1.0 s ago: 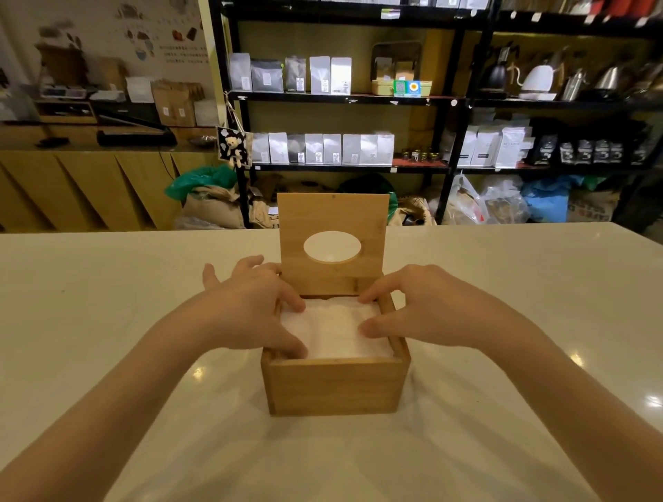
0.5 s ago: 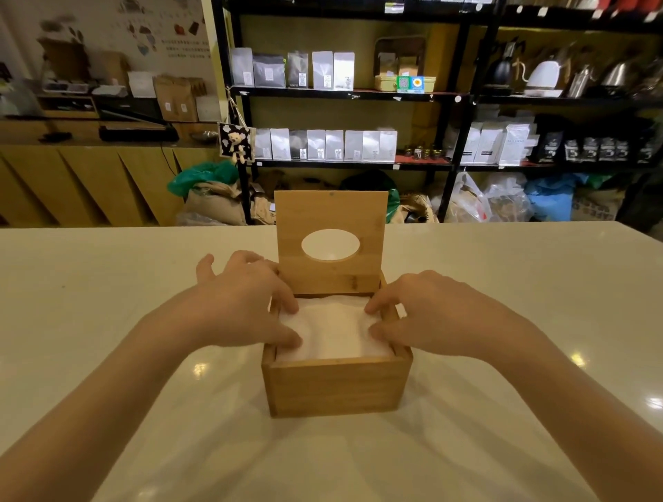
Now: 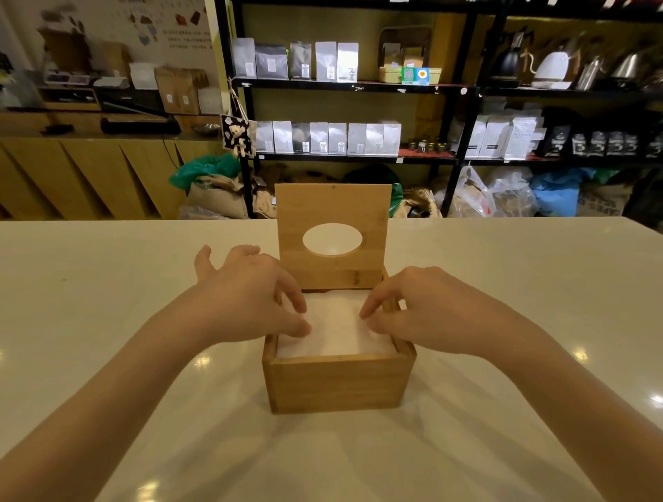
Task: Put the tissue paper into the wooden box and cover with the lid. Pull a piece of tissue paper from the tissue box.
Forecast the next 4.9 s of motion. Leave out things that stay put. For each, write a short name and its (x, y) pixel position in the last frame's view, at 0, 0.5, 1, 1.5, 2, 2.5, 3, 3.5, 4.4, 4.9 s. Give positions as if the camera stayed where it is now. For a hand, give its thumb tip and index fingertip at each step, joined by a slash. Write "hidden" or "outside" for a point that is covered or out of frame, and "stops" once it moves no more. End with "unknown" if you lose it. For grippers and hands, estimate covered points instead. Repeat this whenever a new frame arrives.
wooden lid with oval slot: (333, 237) (333, 237) (333, 237) (334, 239) (337, 275) (337, 302) (337, 310) (340, 312) (340, 317) (340, 317)
white tissue paper: (336, 324) (334, 322) (339, 328) (339, 328) (339, 328) (339, 328) (339, 328) (339, 328) (323, 308) (333, 314)
left hand: (312, 322)/(305, 309) (336, 337)/(321, 312) (321, 221)/(297, 131) (328, 246)/(317, 167) (316, 327)/(313, 250) (320, 402)/(305, 315) (322, 410)/(310, 339) (334, 305)/(330, 274) (339, 334)/(341, 267) (333, 343)/(338, 267)
right hand: (361, 314)/(349, 315) (332, 323)/(346, 305) (365, 218)/(370, 169) (352, 227)/(361, 169) (386, 309)/(380, 245) (382, 365)/(381, 303) (381, 373)/(374, 322) (343, 289)/(342, 300) (307, 310)/(311, 317) (321, 294)/(317, 295)

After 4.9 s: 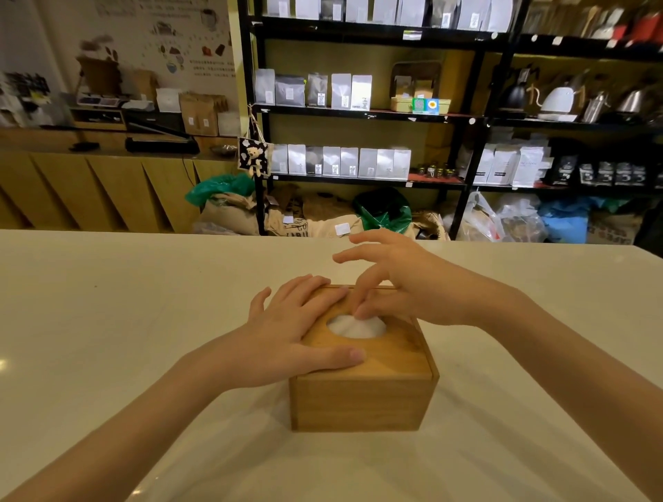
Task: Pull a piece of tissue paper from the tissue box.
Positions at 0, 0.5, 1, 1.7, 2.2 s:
white tissue paper: (356, 326) (363, 313) (357, 312) (370, 293) (364, 284)
left hand: (359, 352)/(359, 282) (370, 331)/(369, 304) (353, 303)/(357, 286) (367, 298)/(358, 244) (327, 265)/(325, 230)
right hand: (345, 307)/(340, 308) (360, 274)/(353, 281) (351, 332)/(341, 268) (389, 282)/(381, 258) (398, 271)/(390, 249)

